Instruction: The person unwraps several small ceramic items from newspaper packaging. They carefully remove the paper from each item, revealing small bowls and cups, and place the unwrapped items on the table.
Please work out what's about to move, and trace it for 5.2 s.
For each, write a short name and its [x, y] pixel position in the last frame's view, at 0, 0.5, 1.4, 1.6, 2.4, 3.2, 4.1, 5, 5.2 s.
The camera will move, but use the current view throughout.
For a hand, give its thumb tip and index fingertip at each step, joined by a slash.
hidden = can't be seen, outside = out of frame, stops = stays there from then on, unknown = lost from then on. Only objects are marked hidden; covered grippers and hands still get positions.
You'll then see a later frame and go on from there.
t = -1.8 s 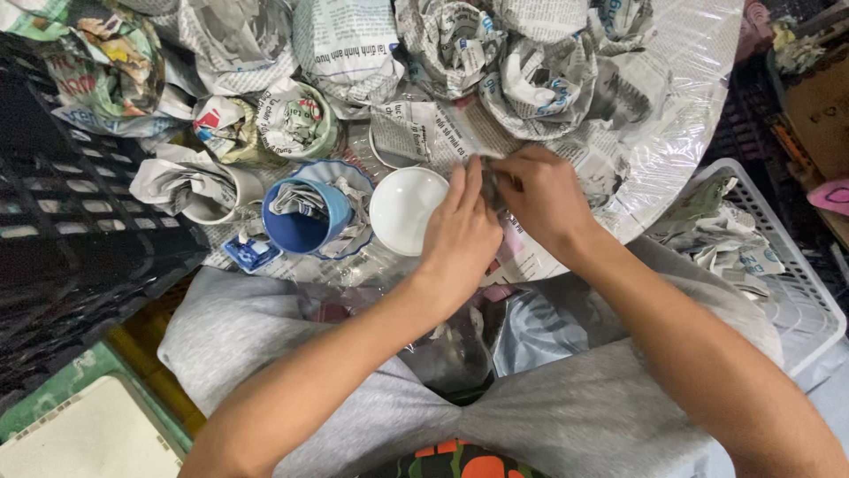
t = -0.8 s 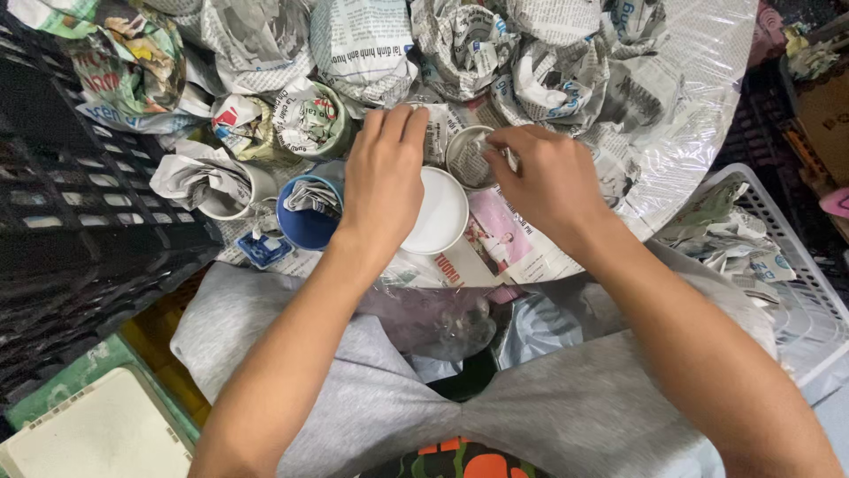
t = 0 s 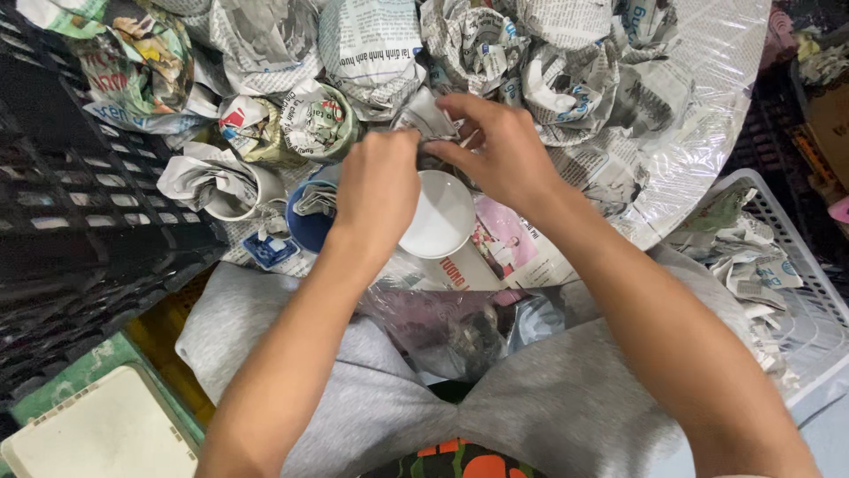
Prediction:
newspaper sheet with red headline: [472, 46] [472, 46] [473, 39] [473, 39] [425, 164] [413, 167] [418, 177] [435, 167] [423, 171]
left hand: [402, 153]/[414, 140] [420, 177]/[423, 164] [458, 164]/[434, 153] [454, 161]/[440, 140] [435, 152]/[443, 117] [395, 129]/[429, 113] [422, 155]/[438, 132] [371, 130]/[411, 122] [413, 152]/[420, 136]
right hand: [441, 143]/[444, 103] [440, 140]/[431, 133] [475, 103]/[474, 74] [480, 86]/[477, 68] [459, 221]/[467, 172] [498, 220]/[486, 167] [453, 265]/[476, 213] [538, 149]/[551, 100] [475, 231]/[466, 179]

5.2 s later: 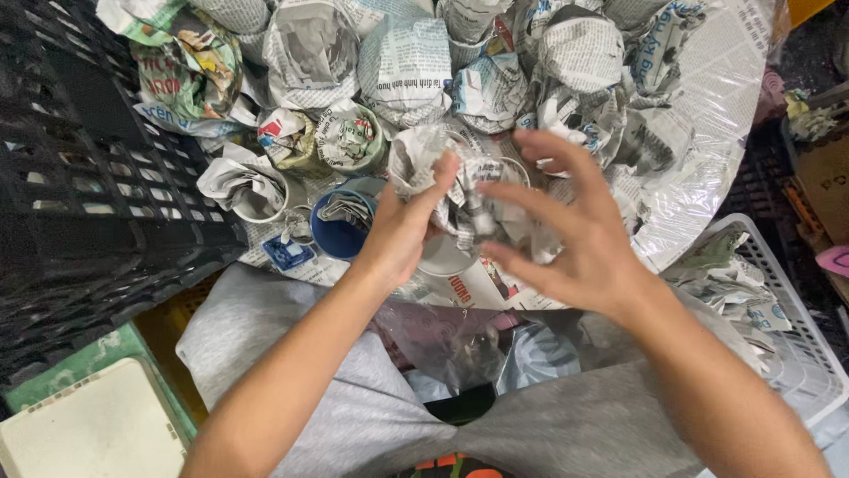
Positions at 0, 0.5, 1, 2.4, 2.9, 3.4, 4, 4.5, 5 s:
blue-and-white floral teacup: hidden hidden [477, 213] [521, 197] [520, 201] [545, 198] [522, 213] [517, 235] [517, 241]
newspaper sheet with red headline: [451, 182] [465, 190] [508, 194] [512, 171] [509, 162] [476, 169] [367, 99] [377, 94] [417, 94]
left hand: [443, 165]/[446, 151] [445, 156]/[454, 152] [441, 160]/[474, 179] [462, 219]/[467, 153] [464, 220]/[466, 162] [402, 167]/[428, 124] [329, 109]/[317, 61] [339, 115]/[323, 57] [374, 120]/[354, 71]
right hand: [497, 241]/[495, 191] [530, 204]/[529, 190] [563, 178]/[561, 133] [555, 179]/[593, 126] [543, 177]/[545, 158] [575, 172]/[572, 150] [538, 197]/[552, 199] [532, 229]/[547, 222] [521, 225]/[542, 219]

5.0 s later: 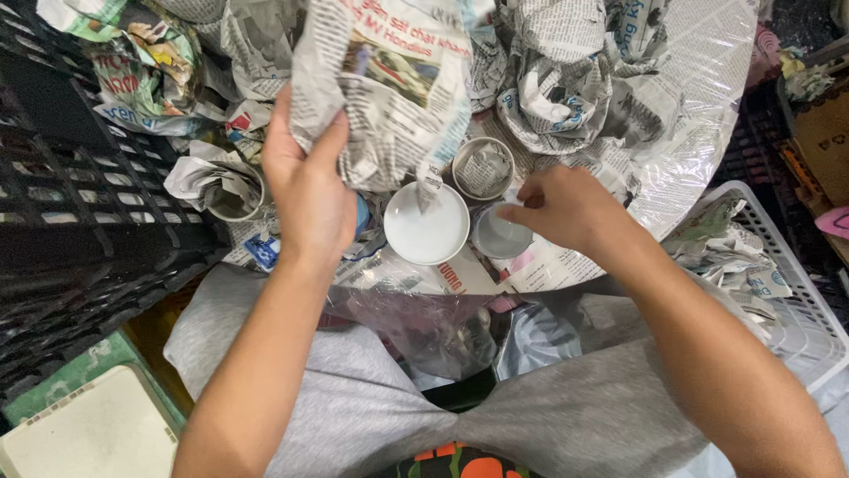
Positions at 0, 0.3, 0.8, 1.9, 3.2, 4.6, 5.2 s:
newspaper sheet with red headline: [385, 86] [431, 112] [471, 118] [461, 145] [487, 213] [447, 212] [456, 224]
left hand: [341, 116]/[317, 66] [390, 142]/[364, 91] [400, 162]/[378, 89] [429, 195]/[433, 150] [409, 221]/[403, 162] [444, 221]/[448, 196] [434, 204]/[430, 166]
right hand: [505, 213]/[527, 205] [523, 144]/[514, 116] [553, 127]/[552, 110] [552, 144]/[547, 94] [557, 152]/[560, 142] [459, 290]/[460, 247] [499, 265]/[471, 217]

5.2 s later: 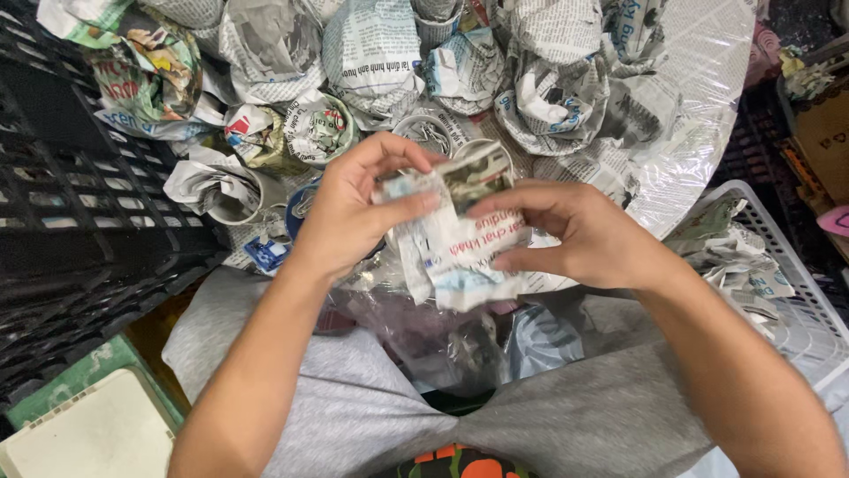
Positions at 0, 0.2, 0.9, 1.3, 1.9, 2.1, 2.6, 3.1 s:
newspaper sheet with red headline: [458, 223] [470, 213] [477, 191] [477, 187] [504, 177] [488, 184] [502, 209] [514, 223]
left hand: [435, 203]/[431, 164] [448, 204]/[453, 157] [453, 200]/[456, 189] [459, 202]/[432, 186] [488, 225]/[492, 204] [471, 212]/[453, 147] [476, 219]/[480, 191] [472, 208]/[476, 185]
right hand: [501, 265]/[473, 216] [499, 252]/[478, 183] [510, 216]/[514, 169] [480, 216]/[483, 179] [501, 197]/[486, 174] [509, 215]/[496, 167] [530, 219]/[503, 201] [541, 233]/[539, 209]

